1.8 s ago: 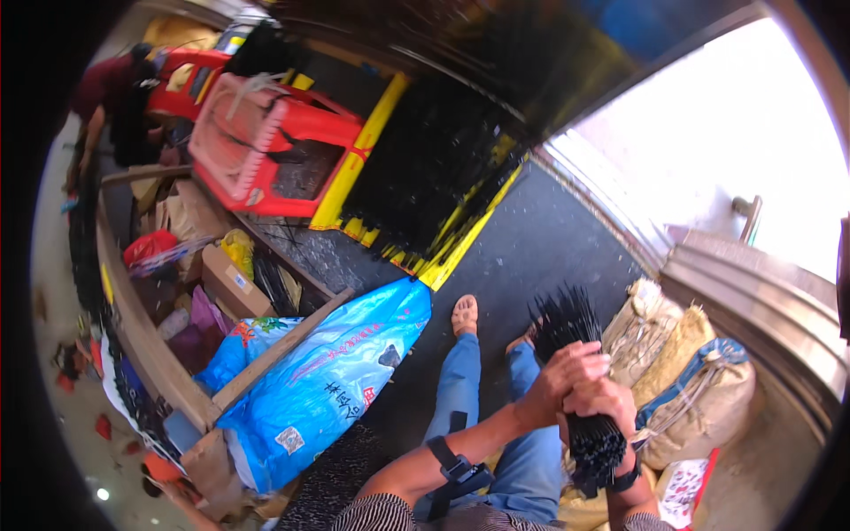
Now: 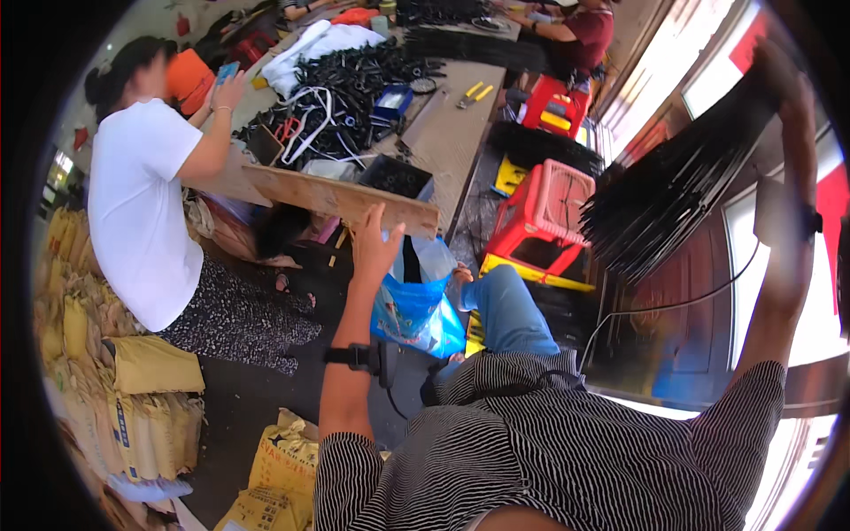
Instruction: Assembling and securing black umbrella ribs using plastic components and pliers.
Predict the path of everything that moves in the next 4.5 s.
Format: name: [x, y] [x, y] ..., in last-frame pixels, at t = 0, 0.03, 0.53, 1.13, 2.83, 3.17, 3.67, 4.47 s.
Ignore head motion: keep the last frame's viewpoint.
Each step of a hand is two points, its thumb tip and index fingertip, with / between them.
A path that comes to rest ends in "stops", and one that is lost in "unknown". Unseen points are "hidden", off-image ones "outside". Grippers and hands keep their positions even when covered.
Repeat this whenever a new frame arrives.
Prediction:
large bundle of black umbrella ribs: [691, 166] [686, 158] [506, 2] outside [457, 56] [451, 60] [451, 60] [441, 52]
left hand: [400, 223]/[378, 203] [399, 224]/[374, 204] [395, 218]/[353, 217] [392, 237]/[351, 236] [371, 252]/[330, 256] [380, 218]/[334, 227] [386, 244]/[344, 261] [393, 234]/[350, 258]

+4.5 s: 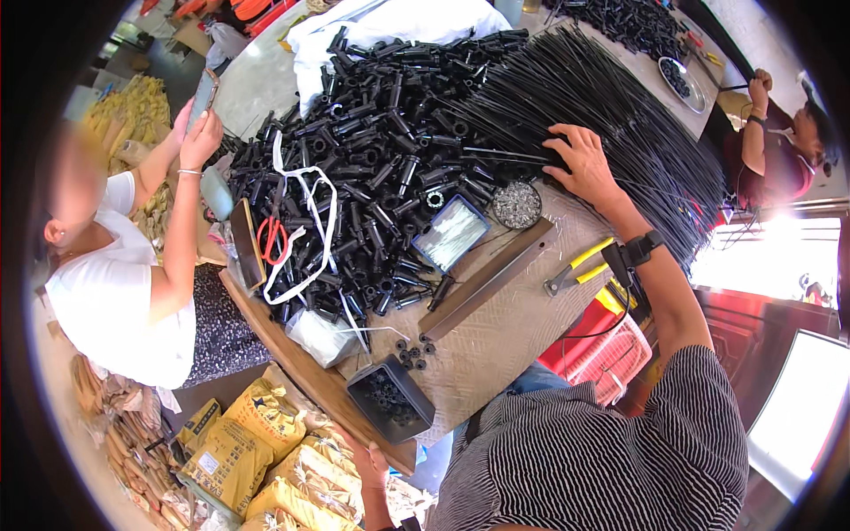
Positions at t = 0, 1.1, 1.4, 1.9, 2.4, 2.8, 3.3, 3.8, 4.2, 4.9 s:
large bundle of black umbrella ribs: [598, 133] [590, 140] [601, 134] [624, 152] [647, 173] stops
left hand: [373, 443]/[333, 424] [382, 445]/[339, 427] [385, 443]/[340, 425] [384, 442]/[343, 424] [370, 450]/[331, 437] [356, 452]/[327, 442] [278, 379]/[265, 359] [172, 165]/[180, 171] [176, 114]/[191, 120] [309, 430]/[315, 412]
right hand: [552, 168]/[549, 145] [542, 177]/[533, 126] [557, 161]/[549, 115] unknown

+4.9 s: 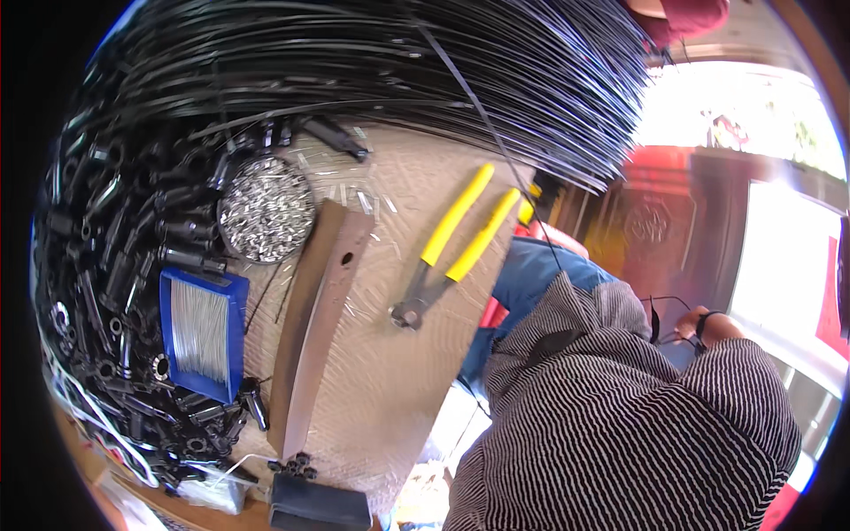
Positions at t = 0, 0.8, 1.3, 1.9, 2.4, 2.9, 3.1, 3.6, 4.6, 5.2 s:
small bunch of black umbrella ribs: hidden hidden hidden hidden [464, 25] outside hidden hidden [612, 495] outside
left hand: [287, 519]/[279, 495] [473, 373]/[464, 367] [524, 328]/[532, 309] [472, 127]/[421, 98] [487, 84]/[406, 58] [526, 66]/[461, 7] [529, 70]/[484, 8] [535, 46]/outside [675, 485]/[658, 501] outside
right hand: [672, 345]/[679, 335] [611, 219]/[605, 211] [424, 58]/[416, 33] [421, 44]/[417, 17] outside unknown

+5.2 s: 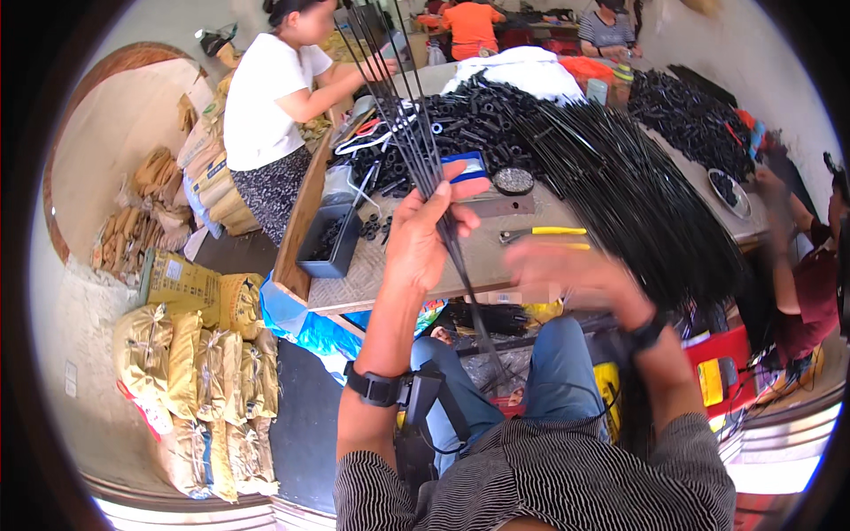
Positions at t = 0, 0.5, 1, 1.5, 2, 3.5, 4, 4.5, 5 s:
small bunch of black umbrella ribs: [438, 206] [465, 206] [493, 196] [500, 174] [471, 192] [451, 240] [446, 265] [446, 285] [455, 255]
left hand: [445, 182]/[460, 167] [456, 169]/[478, 156] [493, 162]/[513, 154] [500, 144]/[514, 138] [467, 156]/[489, 150] [447, 235]/[456, 220] [437, 193]/[446, 164] [458, 322]/[460, 258] [465, 302]/[466, 248]
right hand: [529, 267]/[520, 255] [631, 175]/[632, 168] [649, 101]/[649, 105] [550, 115]/[544, 125] [498, 186]/[507, 164] [479, 282]/[461, 288] [468, 313]/[460, 311] [457, 340]/[449, 340] [468, 188]/[472, 186]

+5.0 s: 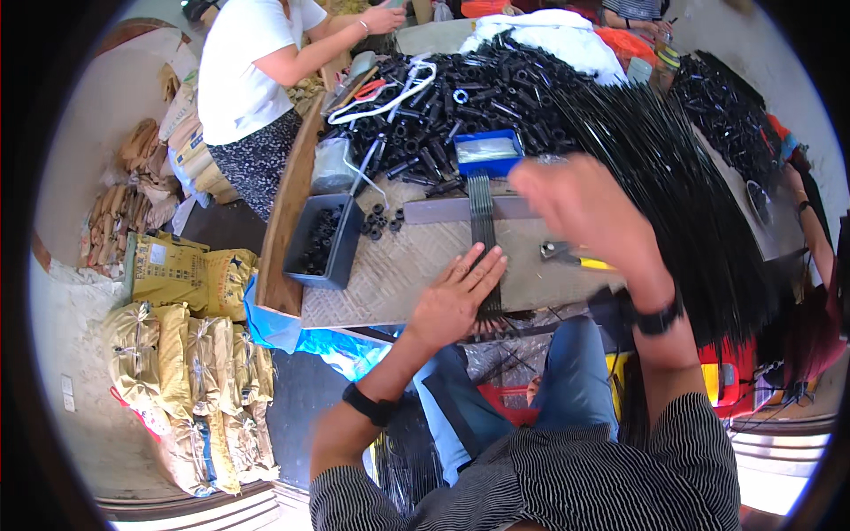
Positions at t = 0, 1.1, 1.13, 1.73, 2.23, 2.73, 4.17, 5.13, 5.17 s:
small bunch of black umbrella ribs: [486, 265] [482, 265] [485, 266] [487, 283] [486, 282] [486, 278] [490, 280] [486, 289] [486, 289]
left hand: [495, 321]/[502, 261] [504, 320]/[497, 253] [504, 318]/[497, 253] [509, 344]/[499, 272] [508, 347]/[497, 274] [506, 345]/[497, 273] [511, 350]/[502, 273] [504, 359]/[499, 285] [504, 359]/[499, 285]
right hand: [522, 197]/[526, 193] [479, 148]/[482, 148] [480, 149]/[483, 149] [509, 192]/[498, 189] [513, 193]/[502, 193] [498, 189]/[493, 185] [492, 146]/[489, 143] [522, 195]/[510, 195] [522, 195]/[509, 195]

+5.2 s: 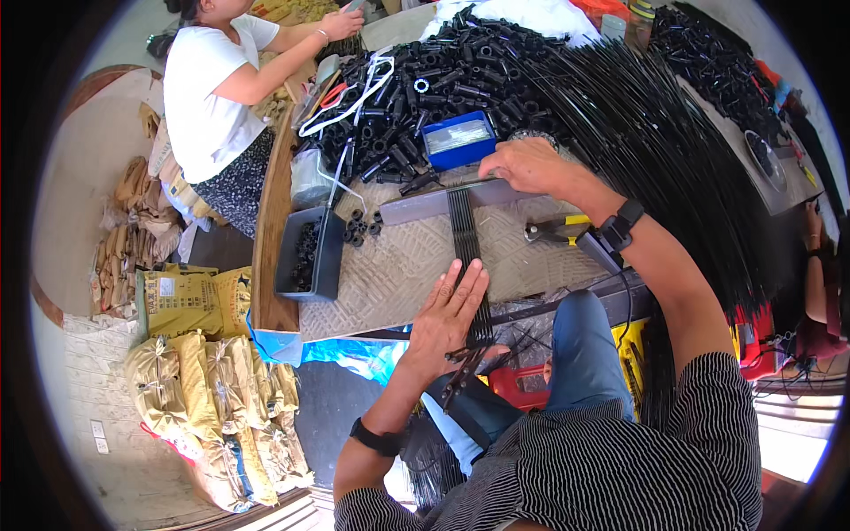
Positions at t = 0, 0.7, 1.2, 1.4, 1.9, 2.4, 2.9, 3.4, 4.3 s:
small bunch of black umbrella ribs: [471, 279] [471, 279] [471, 280] [472, 279] [471, 257] [467, 254] [469, 252] [469, 255] [473, 315]
thin metal wire: [465, 185] [463, 182] [447, 189] [443, 190] hidden hidden hidden hidden hidden
left hand: [500, 347]/[484, 273] [501, 347]/[484, 273] [502, 346]/[485, 274] [504, 344]/[486, 271] [503, 313]/[488, 254] [498, 310]/[482, 247] [499, 308]/[482, 245] [497, 308]/[481, 246] [484, 302]/[490, 260]
right hand: [500, 174]/[487, 176] [496, 173]/[485, 174] [468, 175]/[463, 175] [493, 168]/[490, 170] [460, 138]/[457, 133] [477, 145]/[466, 131] [769, 339]/[755, 371] unknown

